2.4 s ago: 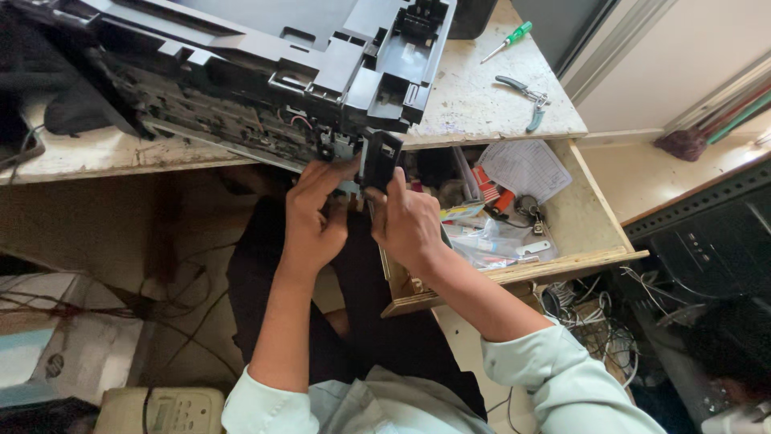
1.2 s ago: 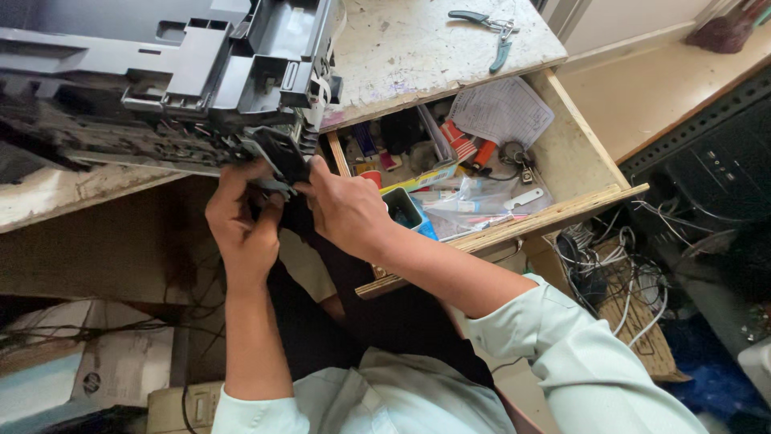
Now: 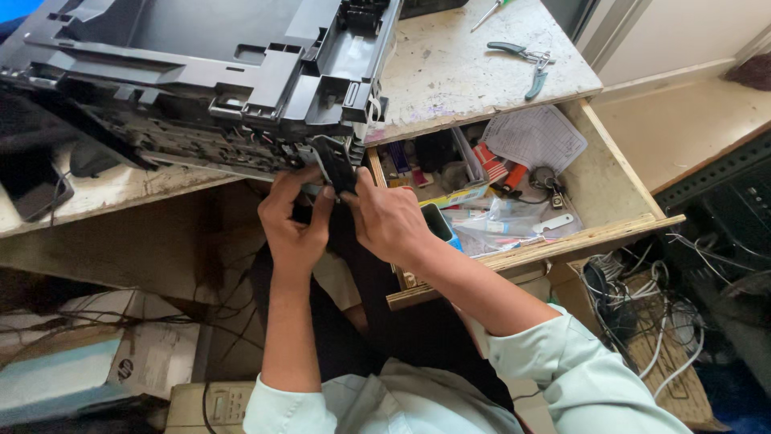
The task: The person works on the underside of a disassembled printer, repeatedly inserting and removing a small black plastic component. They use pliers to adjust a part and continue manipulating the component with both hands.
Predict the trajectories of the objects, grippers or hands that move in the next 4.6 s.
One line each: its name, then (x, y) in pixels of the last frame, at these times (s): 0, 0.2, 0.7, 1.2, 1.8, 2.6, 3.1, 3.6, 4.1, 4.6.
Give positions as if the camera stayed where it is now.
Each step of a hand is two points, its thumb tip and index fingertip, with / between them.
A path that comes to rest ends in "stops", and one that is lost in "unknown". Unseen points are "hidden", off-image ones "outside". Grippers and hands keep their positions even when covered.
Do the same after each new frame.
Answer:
small black plastic cover strip: (335, 166) (335, 165) (338, 169) (340, 169) (339, 169) (342, 171) (329, 180) (321, 188) stops
left hand: (325, 188)/(321, 167) (324, 186)/(321, 170) (322, 170)/(317, 156) (322, 157)/(310, 148) (292, 165)/(298, 143) (283, 156)/(313, 138) (291, 154)/(303, 135) (284, 150)/(297, 130) (291, 157)/(300, 138) (297, 157)/(300, 136)
right hand: (352, 202)/(360, 171) (356, 204)/(363, 168) (358, 207)/(365, 169) (356, 207)/(364, 168) (357, 206)/(361, 168) (358, 207)/(360, 173) (340, 174)/(340, 145) (331, 159)/(318, 137) (336, 153)/(327, 132) (335, 149)/(332, 135)

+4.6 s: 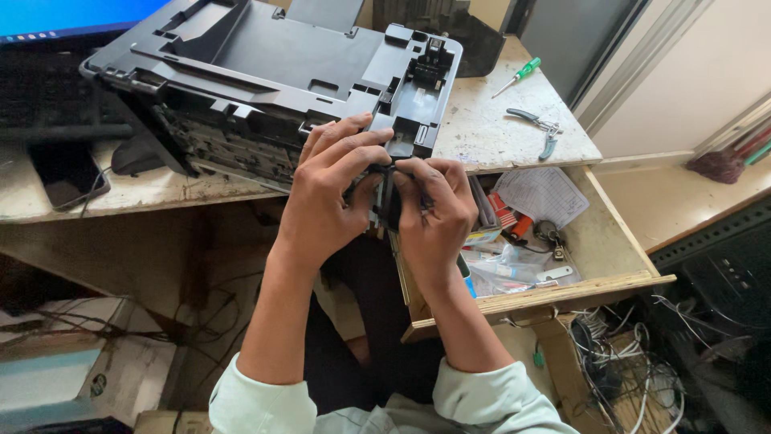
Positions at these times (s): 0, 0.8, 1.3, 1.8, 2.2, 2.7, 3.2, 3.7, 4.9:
small black plastic cover strip: (390, 200) (383, 202) (390, 203) (400, 192) (397, 192) (395, 192) (399, 193) (399, 189) (455, 216)
left hand: (371, 176)/(383, 159) (364, 176)/(377, 161) (370, 174)/(383, 159) (356, 165)/(387, 144) (355, 169)/(388, 144) (361, 166)/(385, 149) (369, 164)/(385, 157) (366, 162)/(384, 155) (361, 122)/(351, 88)
right hand: (401, 174)/(405, 161) (394, 177)/(396, 162) (399, 173)/(399, 157) (398, 193)/(409, 184) (400, 195)/(399, 188) (399, 194)/(401, 184) (401, 193)/(404, 184) (402, 192)/(403, 181) (455, 219)/(454, 209)

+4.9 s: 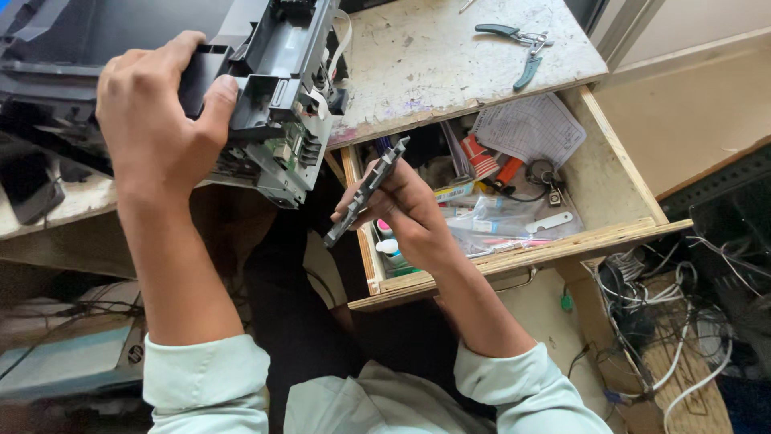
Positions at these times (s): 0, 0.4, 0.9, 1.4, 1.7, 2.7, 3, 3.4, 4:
disassembled black printer: (169, 66) (180, 53) (221, 62) (174, 62) (162, 54) (190, 59) (187, 55) (192, 57) (166, 57)
small black plastic cover strip: (367, 190) (367, 188) (357, 188) (426, 119) (434, 54) (442, 71) stops
green-handled screwdriver: (467, 5) (467, 5) (467, 5) (467, 5) (467, 5) (467, 5) (467, 5) outside outside
left hand: (216, 91)/(193, 47) (208, 108)/(199, 56) (168, 118)/(182, 49) (135, 120)/(144, 54) (126, 127)/(132, 57) (97, 85)/(90, 67) (78, 80)/(110, 77) (97, 85)/(135, 63) (102, 89)/(137, 67)
right hand: (372, 193)/(365, 182) (370, 193)/(363, 181) (363, 193)/(357, 180) (442, 126)/(450, 101) (442, 48)/(444, 34) (511, 63)/(503, 54) (469, 44)/(473, 10) (454, 24)/(480, 26) (445, 16)/outside

